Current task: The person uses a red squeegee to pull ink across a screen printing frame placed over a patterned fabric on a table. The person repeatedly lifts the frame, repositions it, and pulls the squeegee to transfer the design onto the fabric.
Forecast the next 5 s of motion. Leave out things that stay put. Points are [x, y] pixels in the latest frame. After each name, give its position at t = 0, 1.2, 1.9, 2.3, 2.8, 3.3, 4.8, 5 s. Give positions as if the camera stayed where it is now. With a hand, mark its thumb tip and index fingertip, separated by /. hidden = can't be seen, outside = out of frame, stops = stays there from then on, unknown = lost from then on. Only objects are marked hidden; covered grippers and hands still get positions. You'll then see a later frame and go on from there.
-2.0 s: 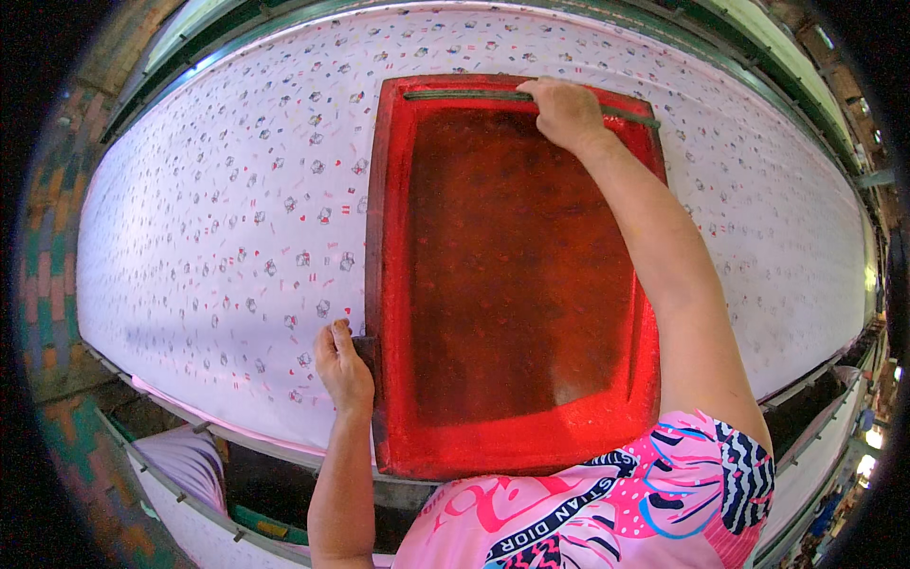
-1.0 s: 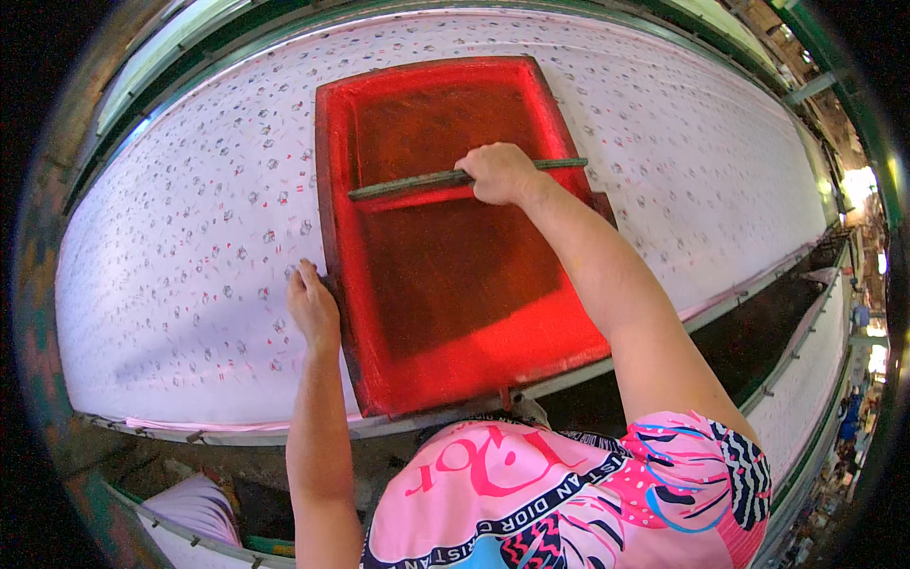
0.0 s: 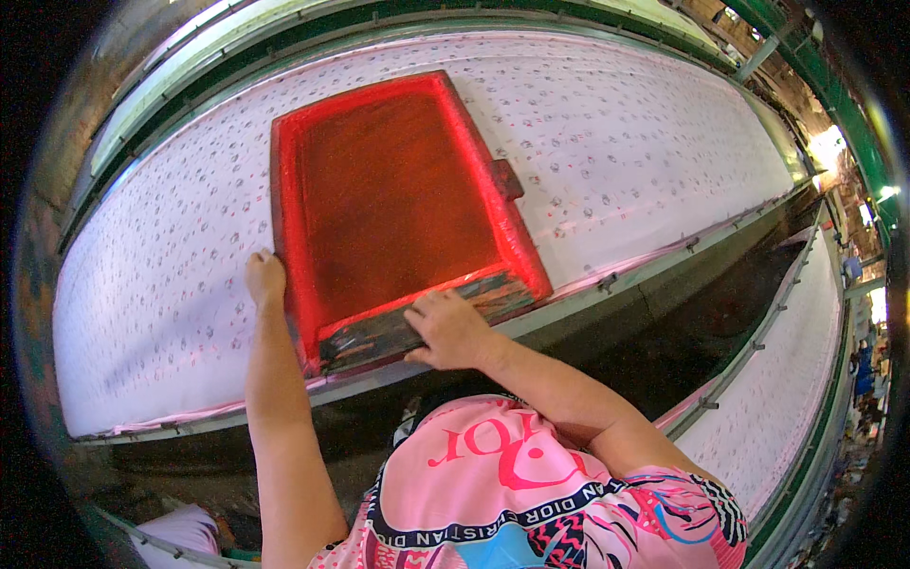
red screen printing frame: [394, 211] [395, 203] [457, 165] [578, 143] [630, 146] stops
ink-stained squeegee: [427, 319] [439, 347] [439, 347] [439, 347] [439, 347] [439, 347] [668, 212] [656, 192]
left hand: [262, 249]/[263, 258] [252, 261]/[260, 286] [276, 218]/[294, 246] [430, 156]/[449, 184] [535, 160]/[551, 180] [556, 163]/[561, 188] [582, 159]/[574, 173] [581, 160]/[575, 176]
right hand: [415, 358]/[414, 322] [499, 200]/[496, 192] [552, 149]/[547, 146] [644, 146]/[639, 144] [686, 157]/[680, 154] [692, 164]/[687, 160] [678, 215]/[666, 207] [665, 193]/[651, 185]

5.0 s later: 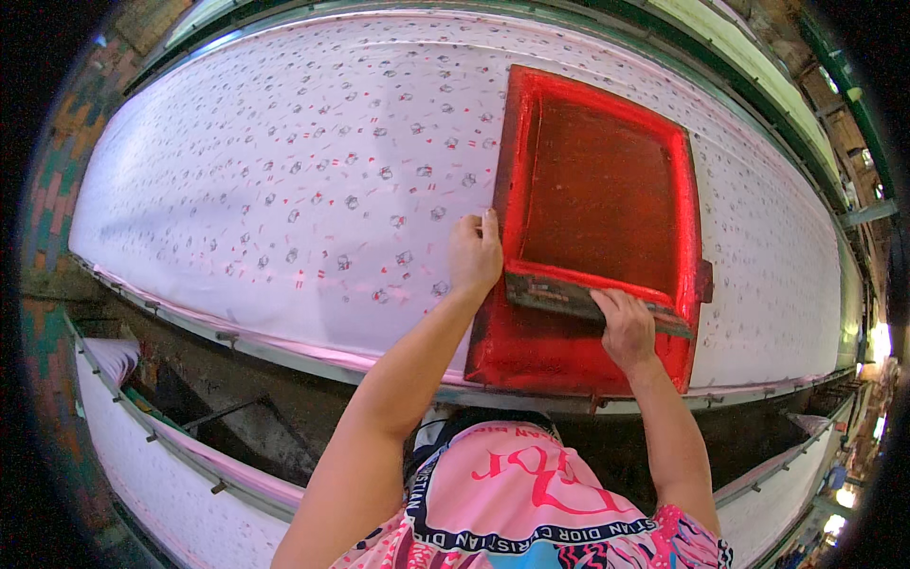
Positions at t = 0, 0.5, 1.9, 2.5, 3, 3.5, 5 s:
red screen printing frame: [599, 223] [585, 224] [599, 229] [601, 251] [597, 243] [581, 225] [659, 233]
ink-stained squeegee: [600, 304] [619, 154] [633, 147] [613, 312] [611, 347] [598, 374] [667, 374]
left hand: [493, 213]/[486, 230] [477, 212]/[469, 230] [482, 209]/[469, 226] [473, 196]/[464, 217] [473, 189]/[460, 207] [441, 193]/[424, 200] [472, 184]/[469, 221]
right hand: [614, 313]/[598, 292] [628, 160]/[610, 144] [629, 152]/[620, 145] [617, 316]/[600, 302] [609, 349]/[595, 335] [581, 400]/[585, 375] [738, 274]/[737, 259]

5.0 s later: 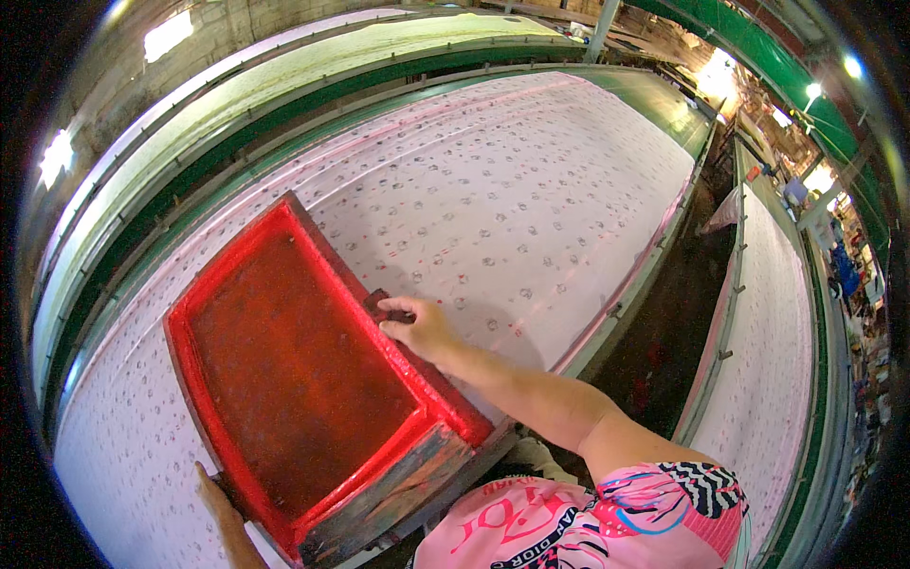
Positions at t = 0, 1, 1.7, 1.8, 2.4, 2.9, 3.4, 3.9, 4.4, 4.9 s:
red screen printing frame: [301, 373] [501, 231] [506, 242] [503, 247] [517, 250] [513, 243] [504, 239] [496, 237] [492, 238] [500, 245]
ink-stained squeegee: [391, 495] [391, 495] [580, 333] [578, 328] [583, 301] [573, 287] [478, 208] [435, 170] [440, 163] [469, 188]
left hand: [195, 462]/[219, 481] [396, 319]/[412, 334] [423, 296]/[444, 312] [420, 304]/[436, 317] [432, 282]/[439, 308] [432, 285]/[437, 304] [433, 298]/[437, 315] [431, 313]/[437, 329] [435, 311]/[441, 327] [431, 301]/[432, 318]
right hand: [381, 326]/[381, 304] [573, 200]/[567, 199] [618, 299]/[601, 286] [616, 305]/[600, 298] [593, 295]/[577, 294] [577, 288]/[561, 285] [483, 207]/[467, 207] [441, 167]/[424, 166] [444, 162]/[428, 162] [475, 189]/[467, 193]

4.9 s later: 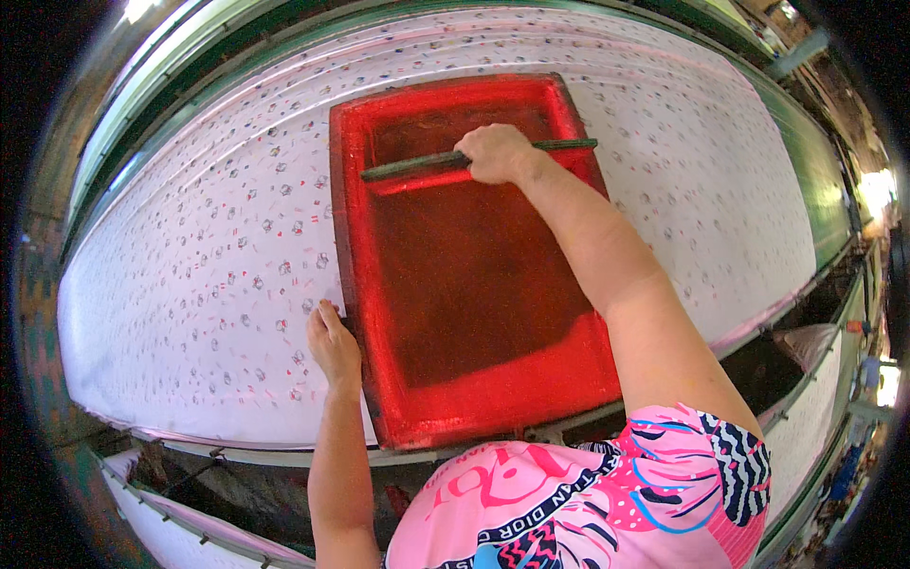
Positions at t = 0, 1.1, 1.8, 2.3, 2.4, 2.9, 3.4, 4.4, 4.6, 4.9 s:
red screen printing frame: [472, 256] [485, 250] [469, 242] [498, 252] [502, 251] [561, 233] [694, 212] [729, 215] [729, 215] [687, 217]
ink-stained squeegee: [478, 156] [517, 394] [531, 403] [531, 403] [531, 403] [531, 403] [531, 403] [531, 403] [531, 403] [667, 324]
left hand: [321, 303]/[334, 310] [321, 276]/[324, 287] [316, 293]/[307, 308] [314, 292]/[316, 311] [317, 287]/[318, 305] [321, 261]/[346, 289] [533, 213]/[538, 236] [649, 217]/[617, 227] [646, 218]/[618, 226] [648, 218]/[628, 230]
right hand: [480, 163]/[471, 162] [493, 422]/[500, 397] [623, 303]/[630, 275] [614, 271]/[609, 257] [623, 270]/[617, 259] [687, 242]/[679, 233] [758, 221]/[752, 215] [778, 227]/[773, 223] [777, 235]/[773, 227] [763, 322]/[760, 305]

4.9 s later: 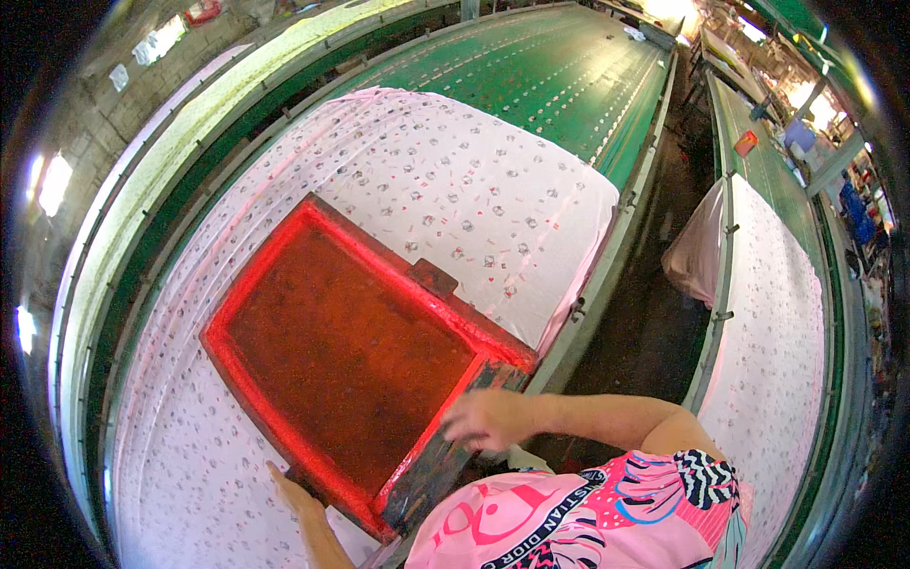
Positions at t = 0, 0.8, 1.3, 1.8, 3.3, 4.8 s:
red screen printing frame: [355, 364] [349, 382] [349, 385] [344, 376] [340, 363] [362, 355]
ink-stained squeegee: [452, 445] [462, 411] [472, 417] [380, 343] [290, 257] [446, 416]
left hand: [267, 462]/[291, 456] [279, 446]/[293, 449] [278, 447]/[294, 449] [279, 459]/[296, 462] [280, 477]/[293, 479] [268, 451]/[277, 457]
right hand: [475, 451]/[450, 439] [454, 439]/[431, 435] [459, 447]/[434, 445] [356, 368]/[336, 370] [270, 270]/[265, 273] [462, 474]/[439, 452]

